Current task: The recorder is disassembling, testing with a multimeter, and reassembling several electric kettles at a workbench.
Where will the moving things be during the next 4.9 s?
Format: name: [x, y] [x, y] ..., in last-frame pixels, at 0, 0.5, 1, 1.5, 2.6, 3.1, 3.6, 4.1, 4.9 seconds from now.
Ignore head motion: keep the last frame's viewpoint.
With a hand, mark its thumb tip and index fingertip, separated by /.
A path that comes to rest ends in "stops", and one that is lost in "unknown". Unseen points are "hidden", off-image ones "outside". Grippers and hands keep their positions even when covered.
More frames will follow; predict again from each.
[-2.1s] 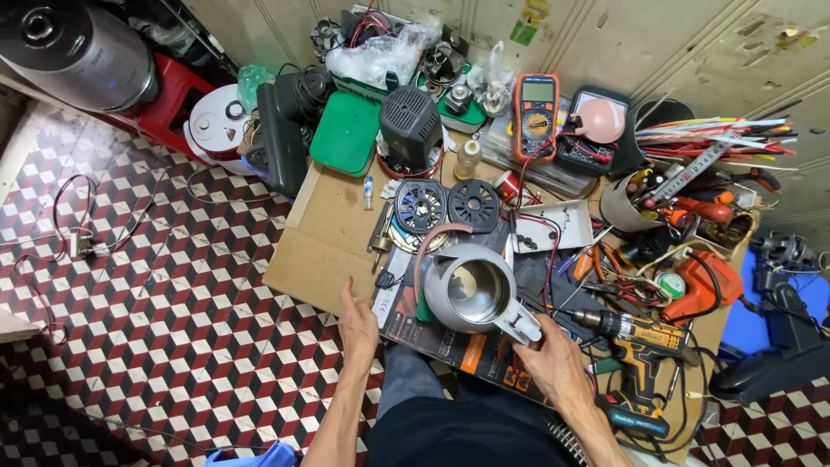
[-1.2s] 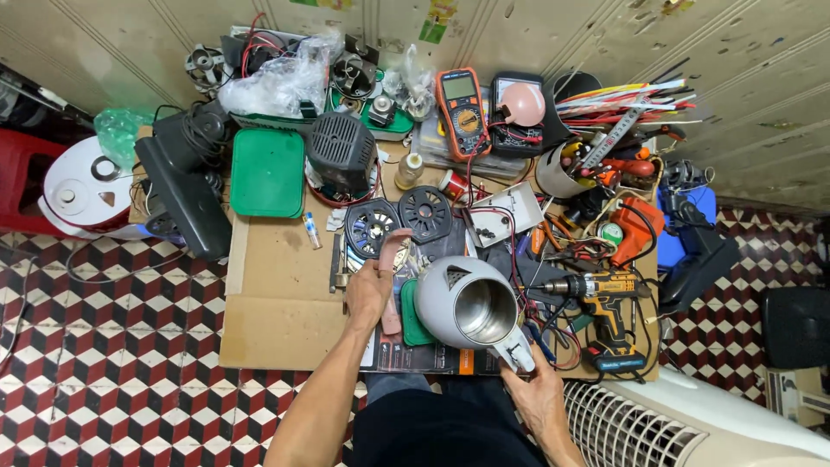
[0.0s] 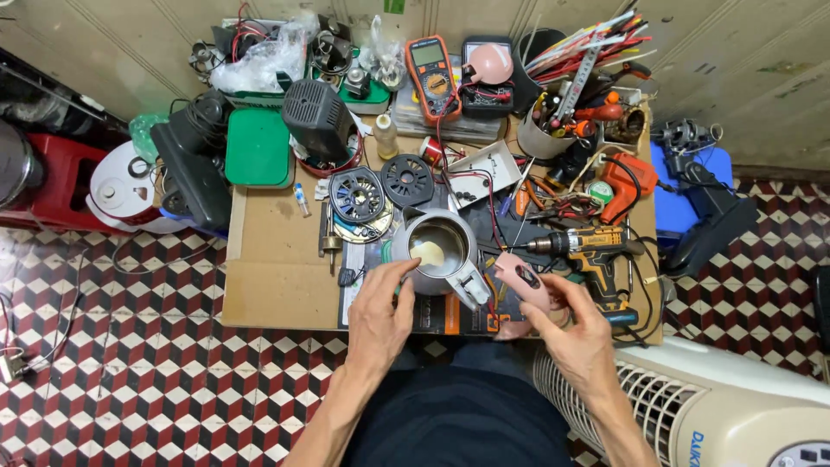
light grey electric kettle: [437, 252] [427, 249] [431, 247] [434, 247] [398, 231] [384, 238] [403, 266] [402, 272] [408, 282]
pink kettle handle cover: [525, 283] [466, 299] [461, 297] [463, 293] [393, 232] [379, 240] [408, 257] [401, 260] [395, 267]
left hand: [413, 283]/[417, 261] [418, 288]/[427, 266] [437, 285]/[439, 275] [448, 284]/[446, 274] [421, 306]/[415, 279] [417, 256]/[417, 250] [412, 254]/[413, 251] [407, 258]/[408, 255] [404, 263]/[408, 260]
right hand: [526, 310]/[541, 278] [463, 323]/[488, 298] [458, 320]/[480, 295] [464, 320]/[486, 298] [408, 264]/[423, 249] [423, 249]/[428, 223] [523, 207]/[521, 202] [507, 166]/[505, 163] [485, 166]/[491, 167]

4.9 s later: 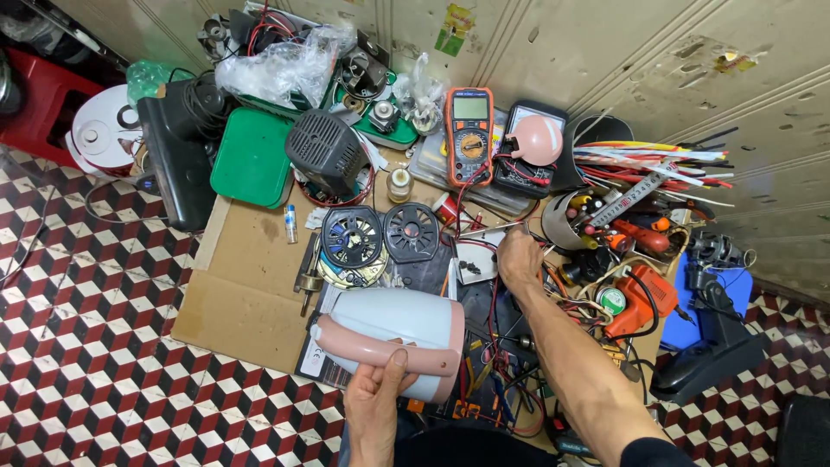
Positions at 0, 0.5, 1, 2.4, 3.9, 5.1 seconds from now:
yellow and black cordless drill: [592, 372] [592, 372] [592, 372] [592, 372] [588, 346] [615, 440]
right hand: [507, 237]/[513, 239] [514, 240]/[514, 238] [510, 238]/[515, 240] [441, 363]/[444, 361] [567, 377]/[584, 366] outside/[586, 439]

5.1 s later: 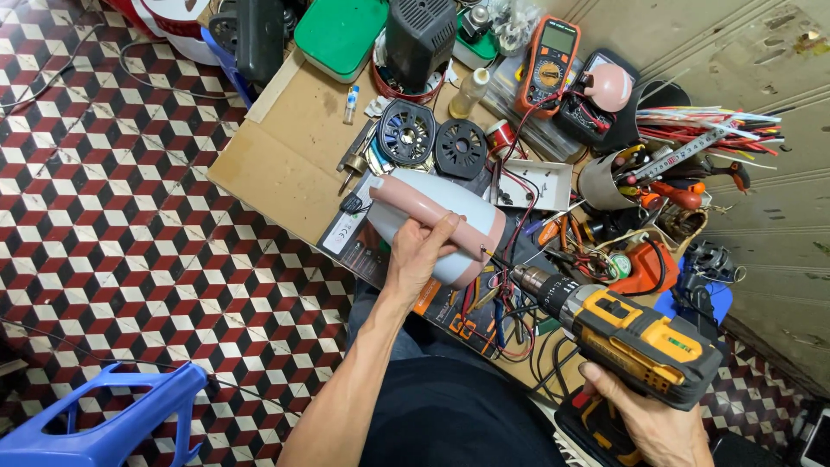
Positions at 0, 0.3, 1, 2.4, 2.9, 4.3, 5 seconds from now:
light grey electric kettle: [433, 226] [433, 226] [434, 224] [432, 223] [431, 225] [450, 232] [459, 220]
pink kettle handle cover: [431, 214] [430, 215] [431, 213] [430, 216] [426, 221] [442, 234] [484, 265]
yellow and black cordless drill: [629, 344] [627, 341] [606, 260] [565, 235] [557, 240] [659, 281] [580, 314]
left hand: [452, 218]/[454, 215] [451, 219]/[453, 215] [452, 218]/[451, 215] [450, 218]/[449, 218] [448, 225]/[449, 222] [440, 220]/[441, 214] [490, 291]/[480, 275]
right hand: [592, 372]/[603, 338] [590, 370]/[600, 340] [590, 313]/[579, 270] [570, 281]/[557, 242] [571, 285]/[549, 242] [615, 301]/[613, 284] [568, 325]/[564, 330]

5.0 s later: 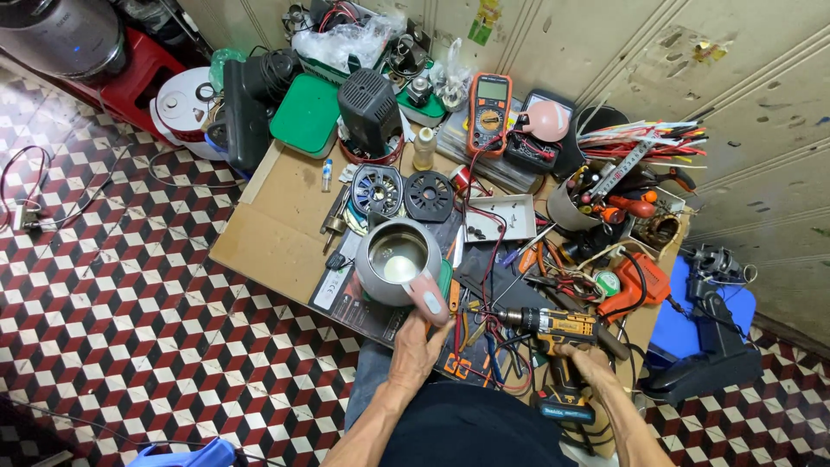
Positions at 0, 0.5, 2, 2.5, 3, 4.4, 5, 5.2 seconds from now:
light grey electric kettle: [399, 263] [382, 269] [385, 263] [385, 263] [385, 263] [385, 263] [385, 263] [396, 267]
round pink kettle lid: [546, 121] [546, 121] [535, 96] [524, 80] [475, 234] [365, 231] [366, 245] [380, 246]
left hand: [448, 323]/[436, 310] [425, 333]/[413, 319] [300, 282]/[292, 265] [321, 206]/[319, 187] [437, 237]/[451, 231] [357, 280]/[399, 203] [346, 280]/[388, 222] [356, 279]/[401, 226]
right hand: [555, 345]/[556, 352] [623, 293]/[625, 297] [514, 111]/[561, 108] [511, 116]/[551, 91] [484, 271]/[494, 231] [364, 264]/[407, 247] [416, 332]/[449, 325] [419, 309]/[447, 298]

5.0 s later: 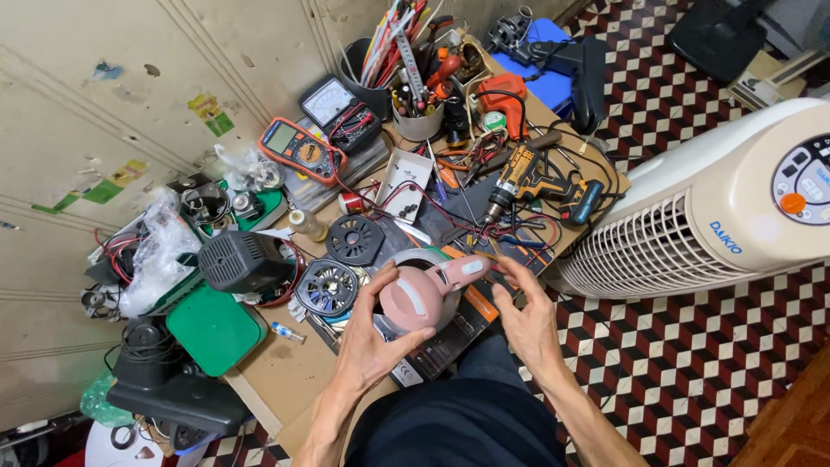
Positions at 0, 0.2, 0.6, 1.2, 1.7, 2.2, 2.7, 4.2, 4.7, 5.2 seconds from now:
light grey electric kettle: [421, 288] [423, 283] [424, 283] [418, 284] [415, 283] [417, 284] [414, 284] [413, 282] [411, 276] [405, 276]
round pink kettle lid: [412, 298] [416, 287] [413, 287] [423, 299] [421, 296] [418, 292] [419, 288] [429, 282] [430, 272] [426, 270]
left hand: [428, 333]/[389, 270] [431, 323]/[398, 259] [426, 326]/[400, 260] [439, 333]/[403, 273] [436, 332]/[410, 272] [429, 330]/[400, 267] [426, 324]/[405, 261] [437, 307]/[440, 252] [423, 317]/[444, 250] [420, 314]/[448, 249]
right hand: [497, 289]/[502, 256] [478, 277]/[478, 247] [469, 274]/[463, 247] [469, 275]/[464, 249] [466, 275]/[463, 251] [464, 274]/[459, 252] [458, 285]/[463, 255] [456, 270]/[460, 267] [456, 265]/[458, 270] [456, 266]/[457, 274]

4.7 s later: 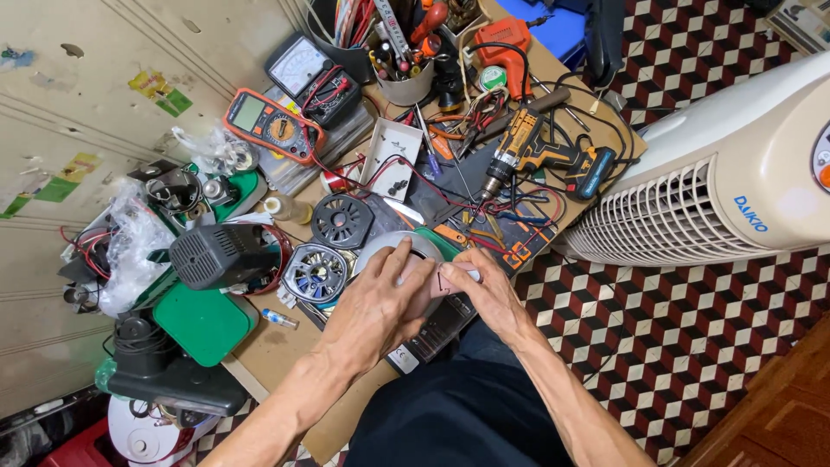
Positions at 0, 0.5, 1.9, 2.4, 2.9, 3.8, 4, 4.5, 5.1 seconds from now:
left hand: [412, 331]/[431, 259] [409, 328]/[435, 260] [413, 320]/[437, 260] [422, 321]/[435, 262] [420, 311]/[418, 250] [428, 314]/[435, 261] [429, 315]/[433, 261] [433, 315]/[432, 263] [427, 312]/[426, 261]
right hand: [448, 269]/[451, 270] [448, 269]/[450, 274] [471, 272]/[454, 259] [445, 291]/[455, 255] [448, 294]/[452, 263] [455, 274]/[448, 268] [451, 274]/[446, 270] [460, 279]/[452, 265] [446, 272]/[445, 269]

